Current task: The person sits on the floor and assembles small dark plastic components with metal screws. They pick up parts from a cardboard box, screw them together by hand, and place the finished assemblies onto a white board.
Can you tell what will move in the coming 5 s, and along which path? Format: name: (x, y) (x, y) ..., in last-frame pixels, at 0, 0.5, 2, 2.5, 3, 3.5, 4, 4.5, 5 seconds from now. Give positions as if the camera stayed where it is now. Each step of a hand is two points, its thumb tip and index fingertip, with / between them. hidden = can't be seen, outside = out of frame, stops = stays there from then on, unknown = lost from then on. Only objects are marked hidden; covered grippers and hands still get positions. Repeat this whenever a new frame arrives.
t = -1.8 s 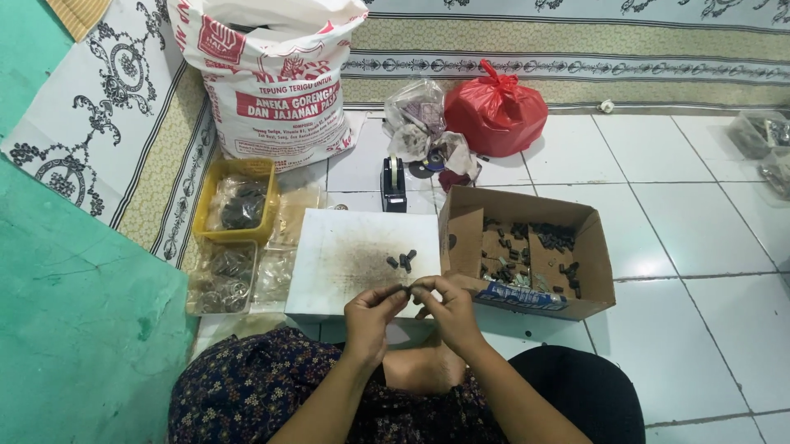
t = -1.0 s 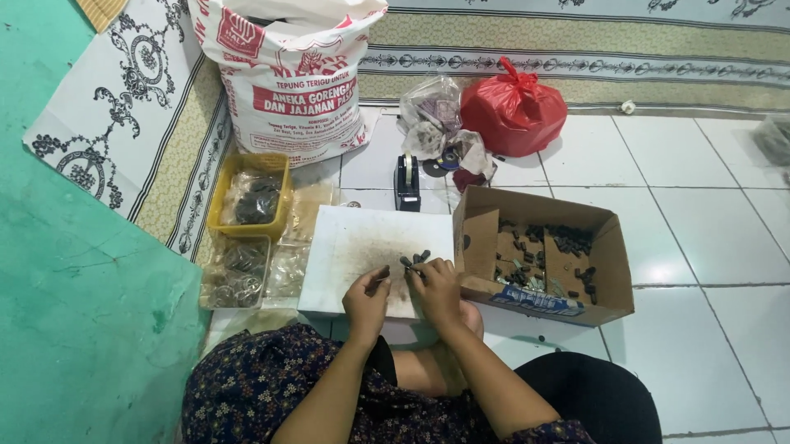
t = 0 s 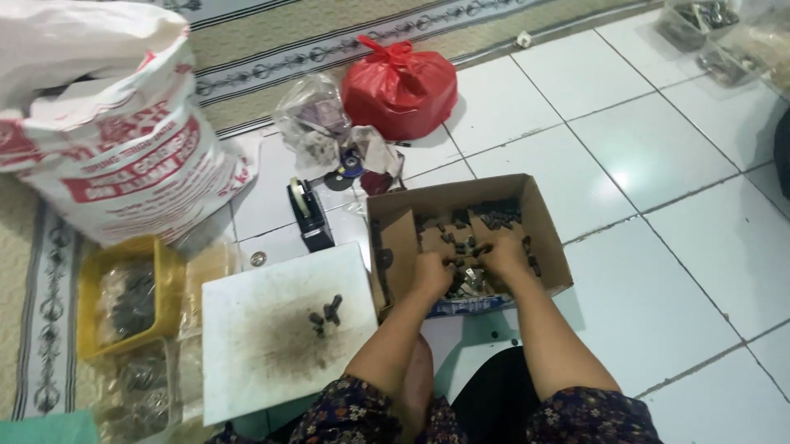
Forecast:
small dark plastic component with screw: hidden hidden hidden hidden hidden (395, 331) (315, 385) (299, 415) (371, 369)
left hand: (451, 262)/(450, 264) (453, 282)/(445, 273) (406, 278)/(402, 271) (415, 271)/(414, 269) (432, 264)/(428, 261) (403, 333)/(403, 318) (326, 397)/(318, 372) (298, 428)/(306, 394) (371, 360)/(369, 354)
right hand: (479, 255)/(483, 251) (467, 279)/(468, 275) (428, 264)/(421, 258) (423, 269)/(422, 258) (434, 257)/(437, 248) (461, 251)/(460, 247) (354, 361)/(357, 342) (343, 386)/(343, 371) (375, 359)/(376, 358)

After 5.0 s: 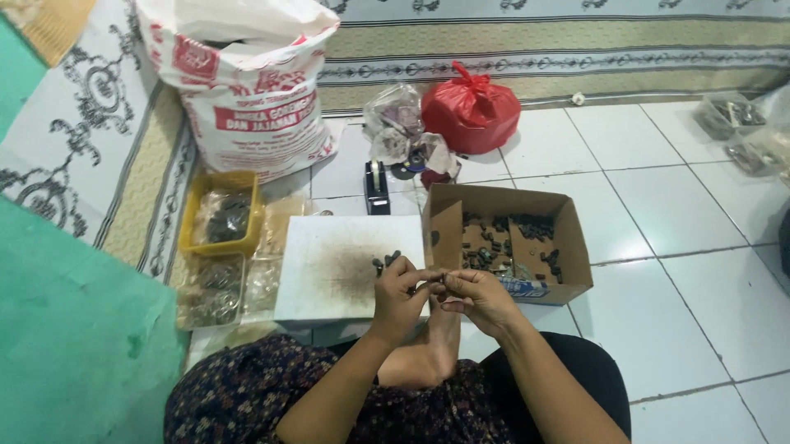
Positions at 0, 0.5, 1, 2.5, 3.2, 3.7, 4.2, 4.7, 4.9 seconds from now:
small dark plastic component with screw: (434, 286) (477, 258) (493, 240) (399, 294) (404, 296) (404, 296) (397, 281) stops
left hand: (437, 279)/(437, 273) (472, 256)/(474, 251) (491, 239)/(490, 241) (407, 301)/(402, 291) (409, 302)/(405, 294) (410, 301)/(406, 295) (373, 281)/(369, 268) (371, 275)/(374, 258) (372, 277)/(375, 260)
right hand: (440, 278)/(437, 282) (479, 259)/(475, 263) (505, 243)/(509, 239) (414, 291)/(415, 283) (410, 301)/(409, 291) (406, 302)/(410, 296) (399, 286)/(401, 281) stops

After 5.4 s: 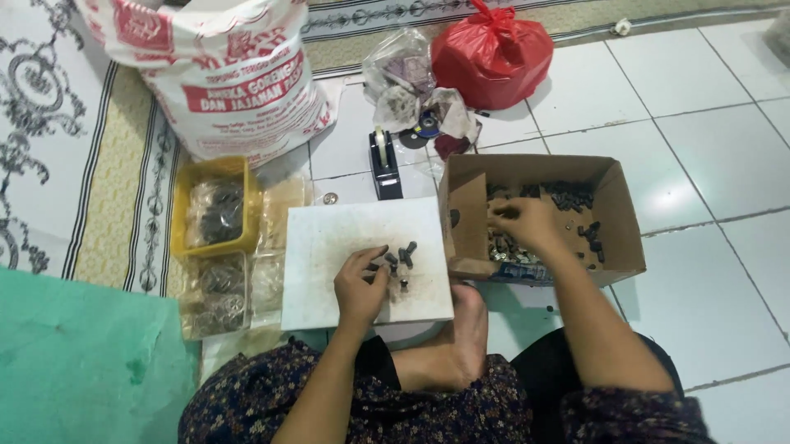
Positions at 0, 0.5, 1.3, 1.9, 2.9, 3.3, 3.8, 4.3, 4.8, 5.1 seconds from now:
small dark plastic component with screw: hidden hidden hidden (496, 224) (447, 303) (404, 302) (384, 286) (392, 284) stops
left hand: (384, 268)/(385, 247) (511, 230)/(514, 220) (508, 233)/(506, 234) (498, 234)/(489, 221) (447, 310)/(447, 303) (402, 307)/(399, 294) (384, 284)/(379, 281) (384, 287)/(384, 282) (390, 292)/(383, 283) (391, 293)/(381, 281)
right hand: (490, 219)/(496, 211) (539, 232)/(543, 226) (528, 232)/(529, 231) (506, 221)/(506, 214) (457, 306)/(455, 302) (410, 305)/(408, 303) (414, 292)/(412, 276) stops

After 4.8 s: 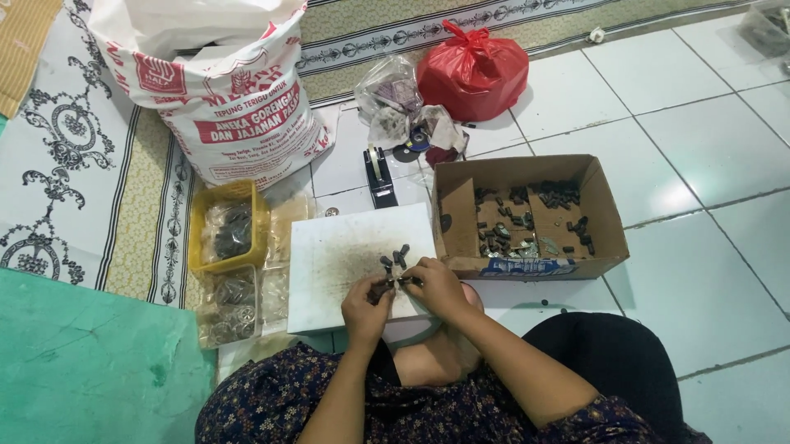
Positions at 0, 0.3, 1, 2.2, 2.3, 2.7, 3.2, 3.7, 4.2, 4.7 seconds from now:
small dark plastic component with screw: hidden hidden hidden (505, 214) (509, 214) (490, 217) (403, 303) (395, 297) (391, 301) (393, 305)
left hand: (391, 289)/(384, 281) (392, 289)/(383, 279) (497, 233)/(499, 227) (505, 214)/(503, 213) (513, 211)/(499, 213) (495, 210)/(482, 212) (407, 307)/(399, 303) (402, 301)/(397, 290) (395, 302)/(394, 295) (397, 306)/(394, 297)
right hand: (409, 285)/(408, 280) (411, 285)/(409, 279) (531, 227)/(534, 221) (511, 218)/(511, 214) (514, 214)/(513, 213) (553, 196)/(551, 194) (482, 236)/(485, 226) (408, 293)/(408, 281) (399, 301)/(391, 295) (398, 308)/(395, 298)

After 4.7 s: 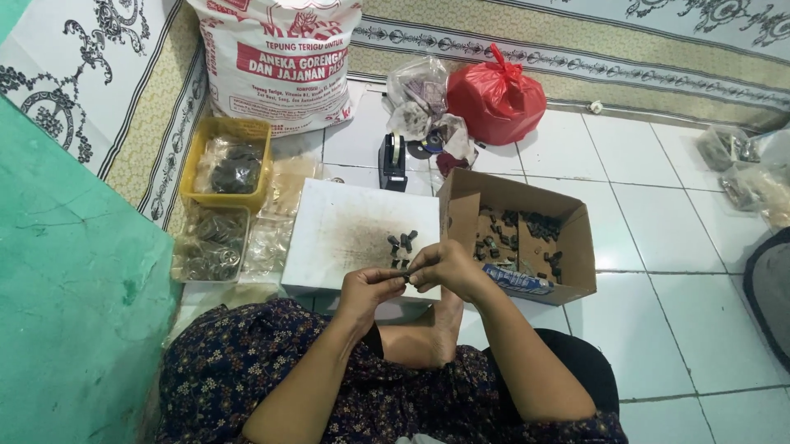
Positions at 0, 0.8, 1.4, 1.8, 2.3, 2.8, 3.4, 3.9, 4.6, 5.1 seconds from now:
small dark plastic component with screw: (406, 277) (384, 252) (377, 263) (384, 264) (393, 265) stops
small dark plastic component with screw: hidden hidden hidden hidden hidden hidden hidden (492, 234) (505, 233) (467, 245)
left hand: (408, 279)/(403, 272) (383, 259)/(380, 249) (381, 272)/(380, 252) (384, 259)/(387, 242) (498, 241)/(501, 236) (466, 261)/(463, 260) (490, 247)/(476, 215) (493, 239)/(495, 232) (509, 237)/(505, 229) (480, 253)/(469, 243)
right hand: (411, 281)/(409, 272) (396, 253)/(394, 249) (392, 263)/(393, 259) (450, 236)/(450, 227) (530, 248)/(529, 242) (503, 261)/(501, 252) (498, 256)/(501, 251) (499, 236)/(502, 233) (491, 219)/(493, 220) (486, 227)/(484, 223)

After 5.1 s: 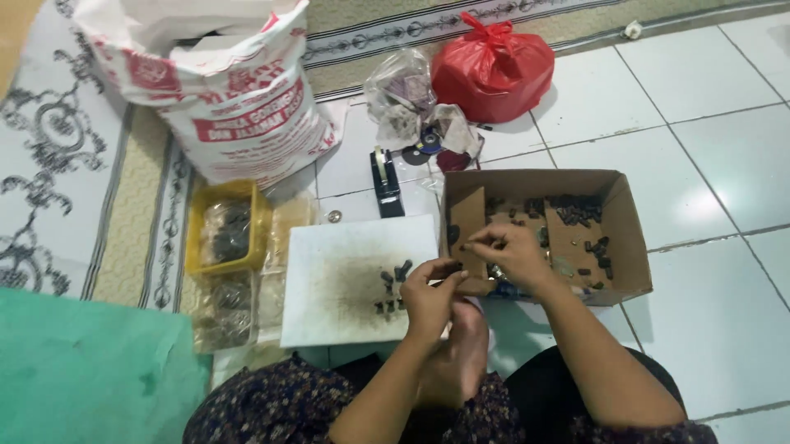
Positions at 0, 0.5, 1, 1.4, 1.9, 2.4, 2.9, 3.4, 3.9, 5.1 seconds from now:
small dark plastic component with screw: (452, 268) (414, 310) (400, 319) (400, 322) (400, 323) (358, 300) (358, 304) (358, 305) (364, 313) (364, 313)
left hand: (466, 275)/(454, 264) (424, 319)/(413, 306) (405, 324)/(398, 312) (403, 326)/(398, 316) (401, 329)/(397, 317) (361, 308)/(356, 296) (367, 311)/(363, 291) (357, 317)/(357, 290) (475, 234)/(476, 221) (494, 208)/(493, 209)
right hand: (469, 242)/(467, 236) (424, 303)/(422, 296) (408, 315)/(407, 312) (407, 320)/(406, 319) (407, 325)/(404, 320) (361, 299)/(363, 295) (370, 305)/(370, 300) (375, 296)/(376, 293) (496, 213)/(497, 206) (509, 205)/(510, 205)

